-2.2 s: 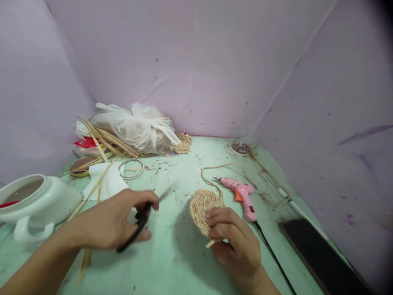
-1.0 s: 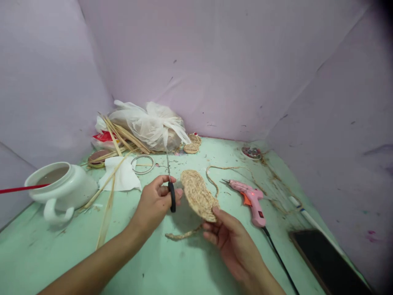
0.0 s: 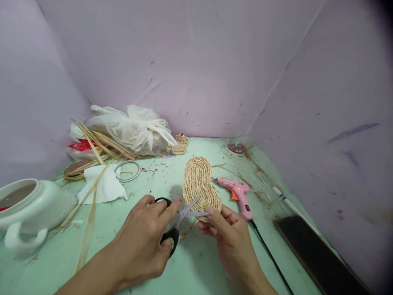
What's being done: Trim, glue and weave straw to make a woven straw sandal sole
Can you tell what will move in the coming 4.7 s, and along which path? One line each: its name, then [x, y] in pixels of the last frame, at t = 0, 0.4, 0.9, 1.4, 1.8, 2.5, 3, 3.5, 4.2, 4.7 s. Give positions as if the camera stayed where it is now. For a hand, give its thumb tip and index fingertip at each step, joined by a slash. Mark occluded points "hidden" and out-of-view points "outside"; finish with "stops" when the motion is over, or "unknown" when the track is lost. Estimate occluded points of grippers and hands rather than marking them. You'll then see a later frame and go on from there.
black-handled scissors: [178, 219] [176, 220] [173, 220] [134, 184] [129, 189] stops
woven straw sandal sole: [201, 188] [198, 190] [199, 191] [190, 198] [186, 211] [188, 252] [194, 256] [193, 259] [187, 257] [186, 257]
left hand: [164, 235]/[181, 204] [158, 237]/[181, 211] [155, 228]/[175, 218] [129, 187]/[131, 183] [167, 220]/[178, 220] [182, 232]/[182, 226] [177, 234]/[176, 233] [173, 240]/[177, 242] [169, 236]/[172, 236] [169, 236]/[171, 235]
right hand: [207, 207]/[201, 208] [206, 206]/[202, 212] [206, 205]/[203, 211] [200, 208]/[199, 218] [206, 203]/[201, 229] [191, 219]/[191, 217] [186, 223]/[187, 223] [182, 235]/[186, 226] [187, 235]/[186, 219] [198, 230]/[191, 217]

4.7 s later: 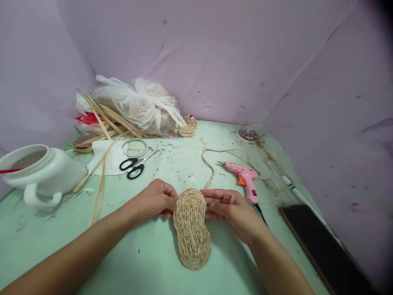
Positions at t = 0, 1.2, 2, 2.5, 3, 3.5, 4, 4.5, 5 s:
woven straw sandal sole: [192, 229] [191, 225] [194, 233] [201, 244] [201, 246] [199, 249] [201, 247] [198, 245] [192, 222]
left hand: [176, 210]/[177, 209] [175, 207]/[177, 206] [177, 213]/[180, 212] [182, 218]/[184, 223] [179, 221]/[182, 225] [183, 224]/[181, 225] [181, 224]/[185, 224] [184, 219]/[183, 219] [187, 216]/[181, 217]
right hand: [205, 206]/[198, 194] [202, 199]/[199, 197] [202, 205]/[191, 196] [187, 219]/[189, 207] [186, 223]/[188, 212] [187, 226]/[187, 214] [187, 223]/[190, 211] [189, 218]/[193, 207] [203, 191]/[201, 185]

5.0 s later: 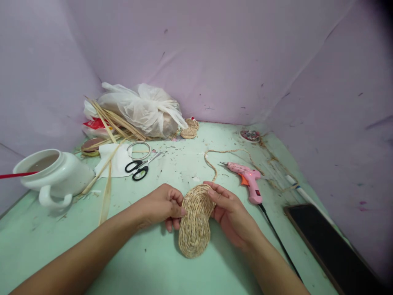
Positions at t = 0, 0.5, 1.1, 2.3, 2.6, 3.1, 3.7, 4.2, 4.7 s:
black-handled scissors: [142, 166] [142, 166] [142, 166] [142, 166] [142, 166] [142, 166] [145, 166] [143, 162] [145, 153]
woven straw sandal sole: [196, 221] [200, 230] [204, 243] [203, 235] [202, 236] [201, 235] [201, 225] [201, 222] [205, 210]
white tissue sheet: [114, 161] [114, 161] [114, 161] [114, 161] [114, 161] [114, 161] [114, 161] [114, 161] [130, 184]
left hand: [191, 216]/[185, 216] [190, 209]/[188, 208] [188, 220]/[189, 220] [187, 214]/[186, 217] [187, 216]/[188, 217] [187, 210]/[188, 212] [137, 175]/[142, 173] [133, 172]/[139, 166] [153, 156]/[150, 154]
right hand: [206, 191]/[204, 185] [193, 213]/[196, 201] [191, 217]/[198, 203] [193, 212]/[199, 197] [194, 210]/[200, 200] [193, 209]/[198, 204] [203, 193]/[204, 197] [205, 191]/[206, 195] [215, 185]/[214, 183]

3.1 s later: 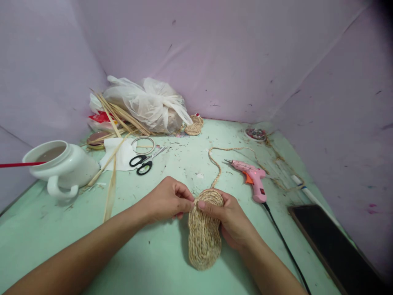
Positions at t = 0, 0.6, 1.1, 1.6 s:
black-handled scissors: [146, 161] [150, 161] [148, 156] [151, 147]
woven straw sandal sole: [205, 229] [206, 221] [205, 217] [210, 205]
white tissue sheet: [119, 154] [119, 154] [119, 154] [137, 177]
left hand: [192, 205]/[193, 207] [141, 169]/[146, 168] [137, 166]/[143, 160] [159, 151]/[155, 149]
right hand: [198, 204]/[203, 199] [209, 188]/[208, 193] [211, 187]/[211, 191] [221, 181]/[219, 179]

